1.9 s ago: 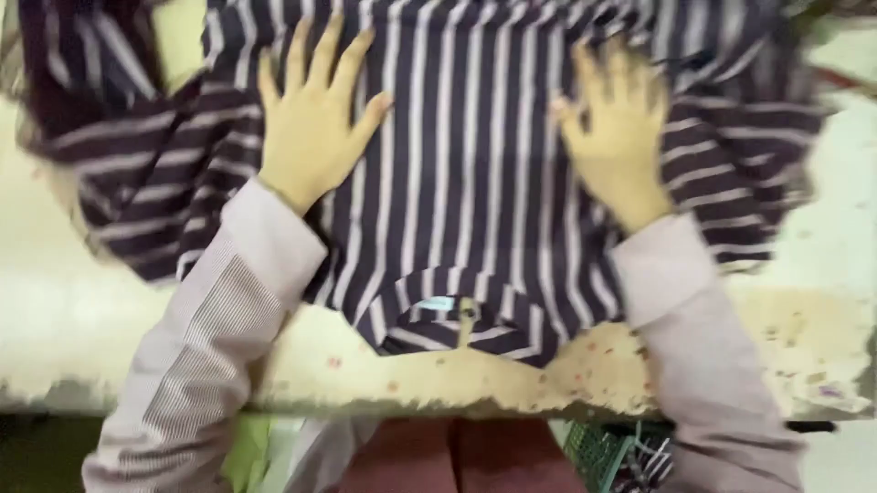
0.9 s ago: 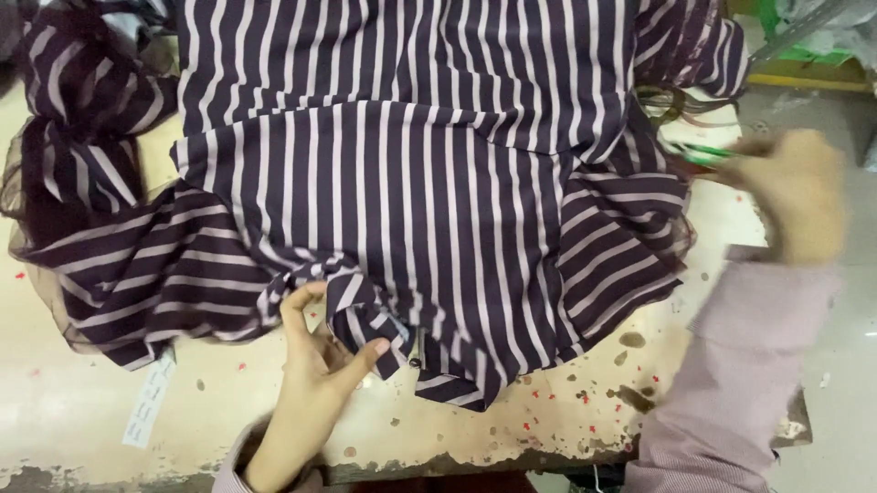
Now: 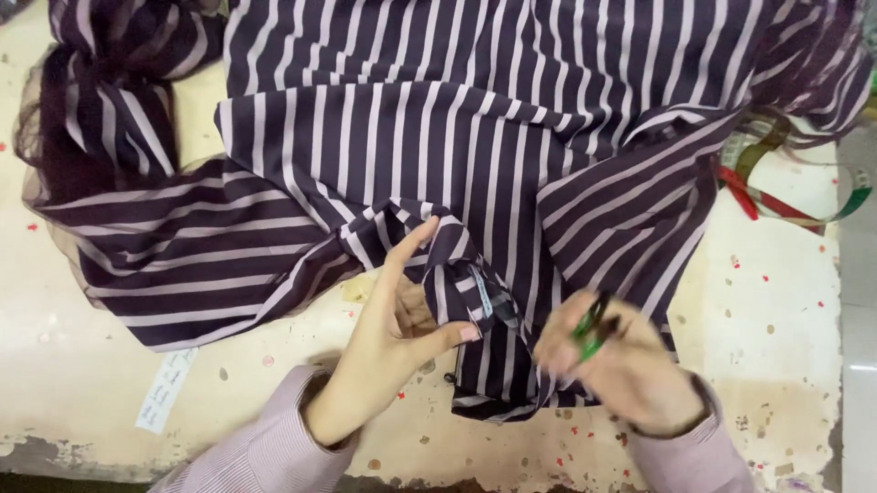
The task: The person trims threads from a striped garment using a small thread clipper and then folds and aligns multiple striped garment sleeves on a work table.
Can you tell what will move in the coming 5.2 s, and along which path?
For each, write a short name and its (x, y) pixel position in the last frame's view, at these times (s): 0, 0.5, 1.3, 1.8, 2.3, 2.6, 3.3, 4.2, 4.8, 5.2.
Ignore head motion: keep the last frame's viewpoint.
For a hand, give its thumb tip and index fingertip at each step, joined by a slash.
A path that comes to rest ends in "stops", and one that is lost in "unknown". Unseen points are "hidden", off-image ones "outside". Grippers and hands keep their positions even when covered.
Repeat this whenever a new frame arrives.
green thread clipper: (592, 329) (528, 340) (527, 345) (534, 336) (526, 343) stops
left hand: (475, 331)/(434, 220) (480, 343)/(433, 225) (479, 344)/(440, 238) (477, 336)/(431, 230) (478, 339)/(434, 236) (483, 345)/(443, 238) (478, 341)/(437, 237) (480, 338)/(432, 238) (482, 333)/(438, 235) (480, 342)/(442, 241)
right hand: (585, 345)/(563, 334) (518, 354)/(520, 310) (508, 340)/(510, 323) (517, 335)/(531, 311) (508, 345)/(517, 316) (512, 343)/(514, 326) (510, 344)/(517, 322) (501, 348)/(504, 312) (508, 345)/(519, 311) (508, 340)/(513, 320)

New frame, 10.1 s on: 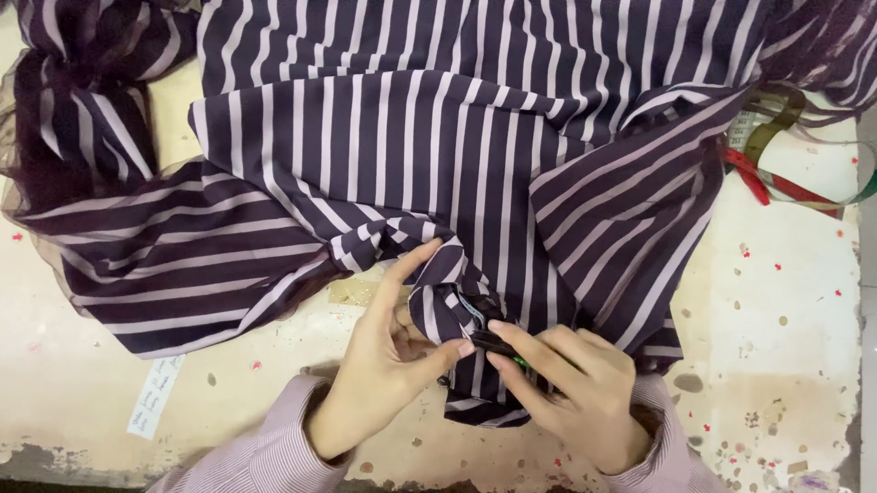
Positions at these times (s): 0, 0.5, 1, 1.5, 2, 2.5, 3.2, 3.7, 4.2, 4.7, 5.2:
purple and white striped garment: (423, 153) (423, 155) (423, 154) (423, 155) (422, 154) (423, 153) (421, 153) (423, 149) (444, 161) (446, 164) (455, 164)
green thread clipper: (510, 352) (515, 349) (509, 351) (516, 351) (514, 352) (513, 352) (511, 354) (518, 340) (830, 217) (805, 209) (796, 247)
left hand: (470, 341)/(439, 242) (471, 344)/(435, 241) (472, 343)/(438, 244) (468, 344)/(432, 239) (470, 342)/(434, 238) (471, 341)/(441, 240) (470, 342)/(443, 244) (467, 340)/(445, 247) (476, 345)/(445, 251) (167, 318)/(160, 271) (101, 363)/(80, 301)
right hand: (492, 346)/(495, 325) (493, 348)/(500, 317) (494, 346)/(496, 326) (497, 347)/(504, 313) (496, 345)/(497, 316) (491, 349)/(492, 324) (493, 346)/(494, 329) (502, 357)/(508, 320) (814, 207)/(830, 210) (787, 207)/(806, 203) (473, 394)/(439, 369)

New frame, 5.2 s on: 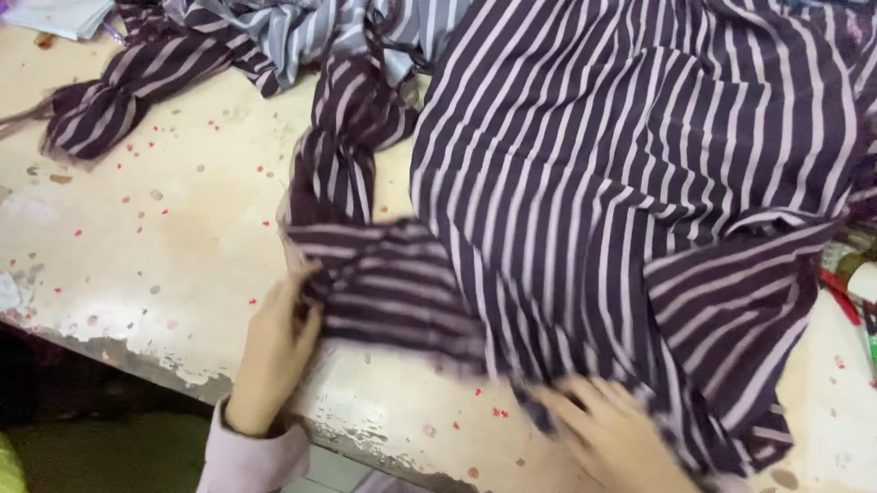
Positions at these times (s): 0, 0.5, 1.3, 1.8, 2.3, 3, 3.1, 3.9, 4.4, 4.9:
purple and white striped garment: (589, 226) (661, 264) (700, 298) (667, 269) (670, 280) (635, 264) (638, 268) (685, 329) (694, 279) (681, 257)
left hand: (314, 311)/(320, 265) (299, 257)/(322, 224) (252, 286)/(245, 315) (208, 290)/(207, 288) (352, 290)/(349, 255) (267, 308)/(268, 296) (305, 367)/(311, 345) (265, 349)/(276, 355) (299, 250)/(312, 254) (351, 247)/(351, 245)
right hand: (558, 421)/(534, 390) (753, 435)/(717, 395) (615, 379)/(604, 335) (613, 353)/(613, 341) (577, 356)/(582, 305) (589, 365)/(586, 304) (589, 367)/(589, 307) outside/(685, 479) (720, 364)/(696, 360) (726, 382)/(707, 371)

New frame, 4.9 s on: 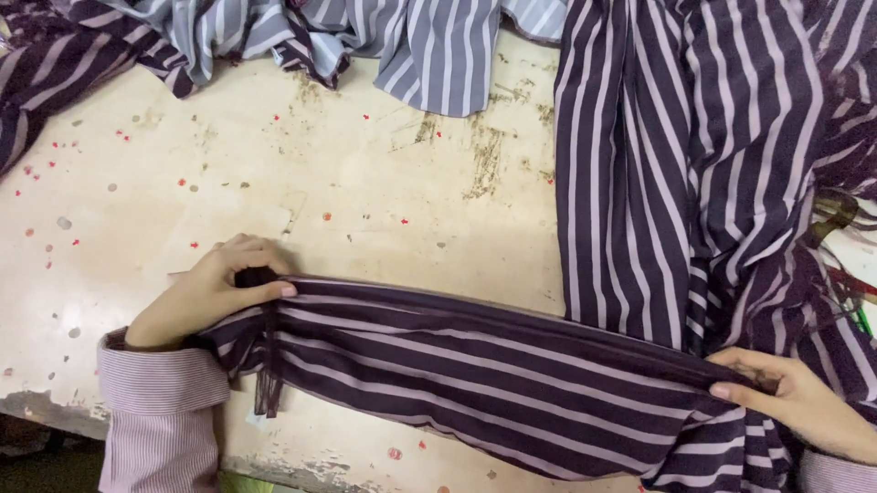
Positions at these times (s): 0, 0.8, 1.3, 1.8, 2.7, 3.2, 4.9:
purple and white striped garment: (665, 274) (660, 284) (638, 296) (666, 281) (638, 294) (629, 261) (503, 262)
left hand: (293, 293)/(294, 288) (270, 295)/(287, 278) (253, 289)/(252, 254) (195, 242)/(227, 236) (245, 286)/(234, 304) (410, 285)/(397, 257) (439, 320)/(450, 281)
right hand: (715, 390)/(695, 377) (780, 365)/(771, 358) unknown

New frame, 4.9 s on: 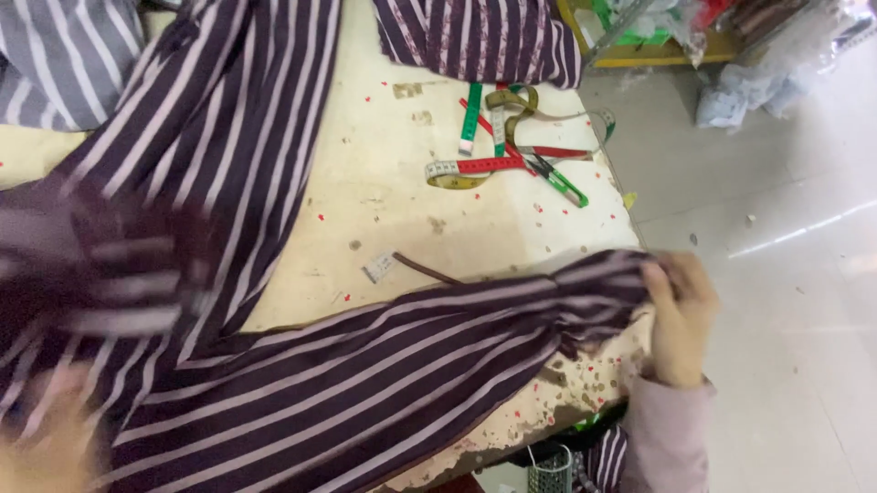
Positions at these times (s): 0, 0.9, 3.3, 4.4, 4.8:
purple and white striped garment: (185, 274) (237, 248) (110, 206) (181, 195) (155, 206)
left hand: (142, 367)/(134, 321) (252, 393)/(245, 380) outside outside/(31, 254) (29, 251)/(40, 244)
right hand: (641, 263)/(646, 254) (772, 349)/(755, 356) (556, 211)/(546, 195) (555, 164)/(544, 181) (544, 185)/(545, 189)

